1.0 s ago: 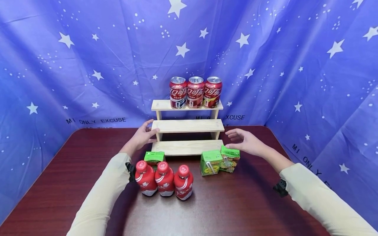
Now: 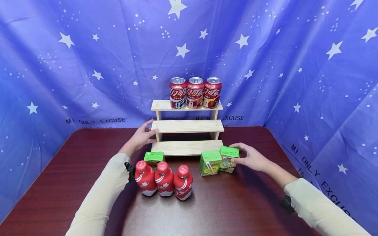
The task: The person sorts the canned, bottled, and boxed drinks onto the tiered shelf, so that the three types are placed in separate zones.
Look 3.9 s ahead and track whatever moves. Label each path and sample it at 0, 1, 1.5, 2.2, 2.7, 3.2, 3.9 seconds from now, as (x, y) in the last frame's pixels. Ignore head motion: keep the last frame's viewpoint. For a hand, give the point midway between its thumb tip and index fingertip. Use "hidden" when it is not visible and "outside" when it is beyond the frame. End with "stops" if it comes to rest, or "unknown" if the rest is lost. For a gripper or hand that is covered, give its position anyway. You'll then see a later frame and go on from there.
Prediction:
green pineapple juice box: (228, 160) (229, 161) (229, 160) (235, 137) (224, 127) (209, 122) (191, 119)
right hand: (233, 155) (233, 154) (234, 152) (242, 129) (229, 117) (213, 112) (194, 109)

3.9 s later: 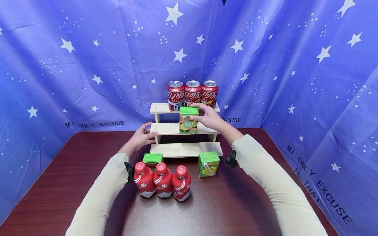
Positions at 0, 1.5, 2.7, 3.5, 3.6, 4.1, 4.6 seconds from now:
green pineapple juice box: (188, 121) (179, 119) stops
right hand: (192, 111) (184, 108) (188, 111) (196, 130) (198, 133) (207, 149) (215, 157)

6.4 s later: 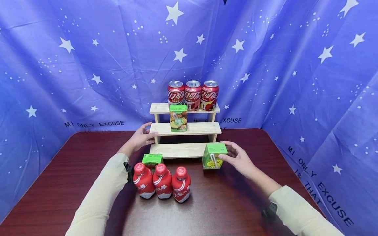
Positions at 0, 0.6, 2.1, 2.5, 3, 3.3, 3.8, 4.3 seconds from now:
green and yellow juice box with straw: (214, 156) (219, 139) (206, 121) (202, 120) (197, 119) stops
right hand: (223, 150) (227, 131) (214, 112) (209, 111) (204, 109) (203, 109) (203, 109) (204, 120)

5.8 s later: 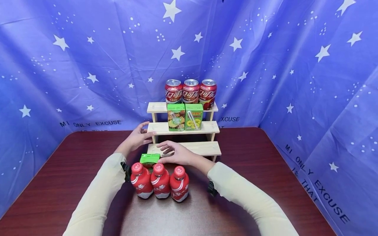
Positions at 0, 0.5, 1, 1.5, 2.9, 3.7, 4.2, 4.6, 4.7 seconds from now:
green juice box with red fruit: (150, 161) (150, 161) (151, 161) (155, 158) (177, 150) (198, 137) (208, 127) (215, 121) (216, 119)
right hand: (160, 154) (155, 160) (153, 160) (157, 154) (180, 140) (203, 127) (215, 118) (221, 112) (222, 110)

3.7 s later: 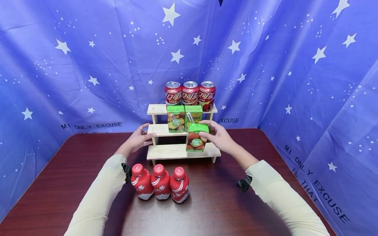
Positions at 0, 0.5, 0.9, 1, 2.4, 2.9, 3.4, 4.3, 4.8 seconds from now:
green juice box with red fruit: (197, 138) (208, 128) (214, 122) (215, 120) (212, 120) (210, 118) stops
right hand: (202, 128) (214, 119) (220, 113) (221, 111) (220, 111) (217, 109) (218, 109) (221, 129) (210, 149)

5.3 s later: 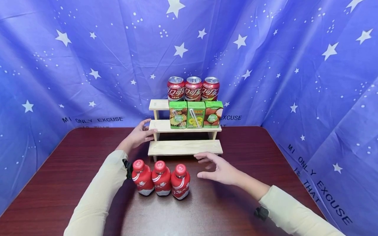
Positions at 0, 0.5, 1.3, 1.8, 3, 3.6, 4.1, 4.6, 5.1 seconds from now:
small red drink bottle: (181, 182) (181, 182) (180, 182) (181, 182) (188, 160) (186, 149) (183, 145) (181, 140) (180, 136)
right hand: (198, 167) (188, 178) (182, 181) (182, 181) (189, 159) (187, 147) (184, 143) (182, 137) (182, 133)

